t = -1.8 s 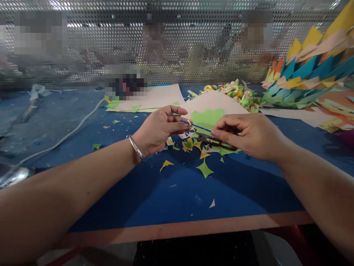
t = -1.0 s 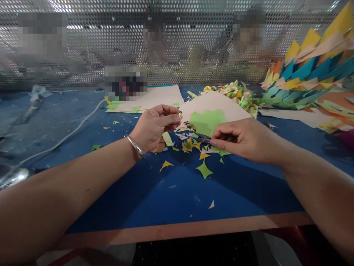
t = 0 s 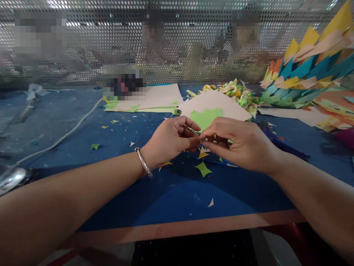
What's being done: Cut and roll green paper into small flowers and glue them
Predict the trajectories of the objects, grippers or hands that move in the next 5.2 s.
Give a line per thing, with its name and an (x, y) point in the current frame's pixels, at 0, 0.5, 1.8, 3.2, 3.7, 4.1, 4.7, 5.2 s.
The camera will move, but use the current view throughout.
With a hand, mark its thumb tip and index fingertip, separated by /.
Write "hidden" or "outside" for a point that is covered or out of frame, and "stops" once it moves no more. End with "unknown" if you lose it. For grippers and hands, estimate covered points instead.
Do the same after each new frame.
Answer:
small rolled paper bud: (200, 138) (201, 137) (202, 137) (194, 131) (193, 139) hidden hidden hidden
left hand: (204, 142)/(200, 133) (200, 140)/(199, 131) (205, 143)/(201, 127) (192, 137)/(194, 131) (187, 143)/(192, 143) (198, 130)/(195, 130) (201, 135)/(205, 132) (200, 135)/(201, 134)
right hand: (206, 143)/(200, 145) (209, 141)/(204, 145) (207, 139)/(207, 142) (208, 141)/(207, 144) (209, 146)/(207, 148) (204, 140)/(206, 141) stops

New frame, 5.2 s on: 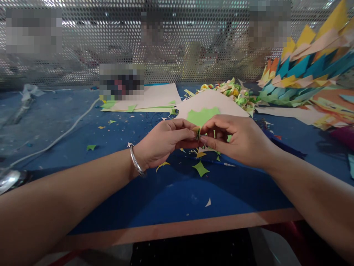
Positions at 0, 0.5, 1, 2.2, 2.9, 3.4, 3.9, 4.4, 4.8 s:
left hand: (197, 135)/(198, 133) (198, 138)/(194, 134) (198, 135)/(190, 133) (204, 137)/(194, 132) (205, 136)/(194, 133) (201, 136)/(193, 134) (202, 134)/(195, 135) (199, 139)/(195, 137) (199, 141)/(197, 138)

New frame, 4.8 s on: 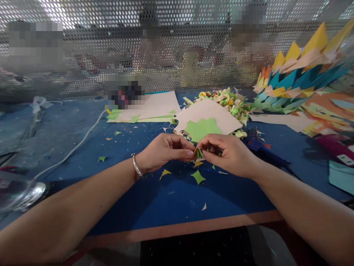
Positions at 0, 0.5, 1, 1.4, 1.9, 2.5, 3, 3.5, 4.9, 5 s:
small green and cream paper petal piece: (198, 152) (198, 153) (197, 152) (194, 151) (194, 162) (190, 145) (197, 151) stops
left hand: (196, 156)/(195, 153) (194, 159)/(196, 153) (193, 158)/(194, 153) (193, 151)/(190, 151) (193, 160)/(191, 157) (189, 142)/(187, 140) (194, 156)/(199, 159) (191, 152)/(196, 154) (196, 153)/(193, 151) (194, 151)/(193, 149)
right hand: (201, 153)/(200, 156) (202, 153)/(199, 155) (200, 154)/(199, 156) (199, 155)/(197, 156) (198, 163)/(191, 160) (199, 158)/(195, 154) (202, 155)/(197, 149) stops

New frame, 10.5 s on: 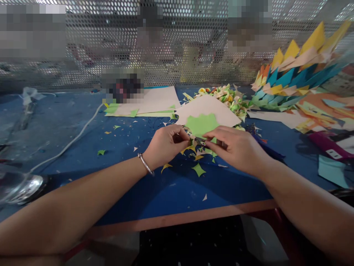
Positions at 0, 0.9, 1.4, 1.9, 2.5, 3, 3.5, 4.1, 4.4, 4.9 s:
small green and cream paper petal piece: (191, 141) (196, 139) (196, 141) (198, 143) (201, 148) (202, 149) (202, 150) (202, 150) (202, 147) (184, 125)
blue hot glue gun: (263, 145) (265, 141) (283, 133) (267, 150) (251, 159) (250, 160) (249, 160) (248, 159) (254, 156) (267, 137)
left hand: (190, 143)/(187, 144) (192, 142)/(190, 142) (193, 145)/(190, 143) (194, 146)/(192, 145) (197, 150)/(197, 151) (196, 151)/(198, 154) (197, 151)/(198, 154) (197, 152)/(199, 155) (199, 151)/(196, 149) (185, 127)/(178, 124)
right hand: (208, 142)/(203, 140) (260, 145)/(261, 141) (273, 141)/(273, 147) (255, 159)/(256, 173) (241, 171)/(238, 175) (241, 170)/(237, 172) (240, 172)/(236, 171) (239, 171)/(239, 177) (242, 167)/(249, 181) (263, 141)/(265, 139)

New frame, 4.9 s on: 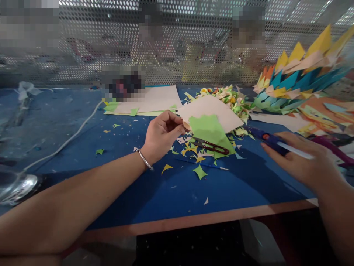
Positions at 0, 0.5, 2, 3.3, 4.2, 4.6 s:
small rolled paper bud: hidden hidden (206, 128) (197, 131) (196, 134) (195, 129)
small green and cream paper petal piece: (186, 126) (187, 127) (195, 132) (195, 135) (195, 137) (194, 133)
blue hot glue gun: (271, 140) (258, 140) (260, 143) stops
left hand: (187, 128)/(180, 125) (187, 128)/(181, 126) (195, 138)/(189, 138) (195, 141)/(189, 140) (189, 141)/(190, 143) (187, 135)/(187, 136)
right hand: (266, 144)/(268, 143) (249, 146)/(247, 141) (204, 129)/(206, 129) (199, 134)/(199, 131) (201, 139)/(197, 136) (198, 140)/(199, 132)

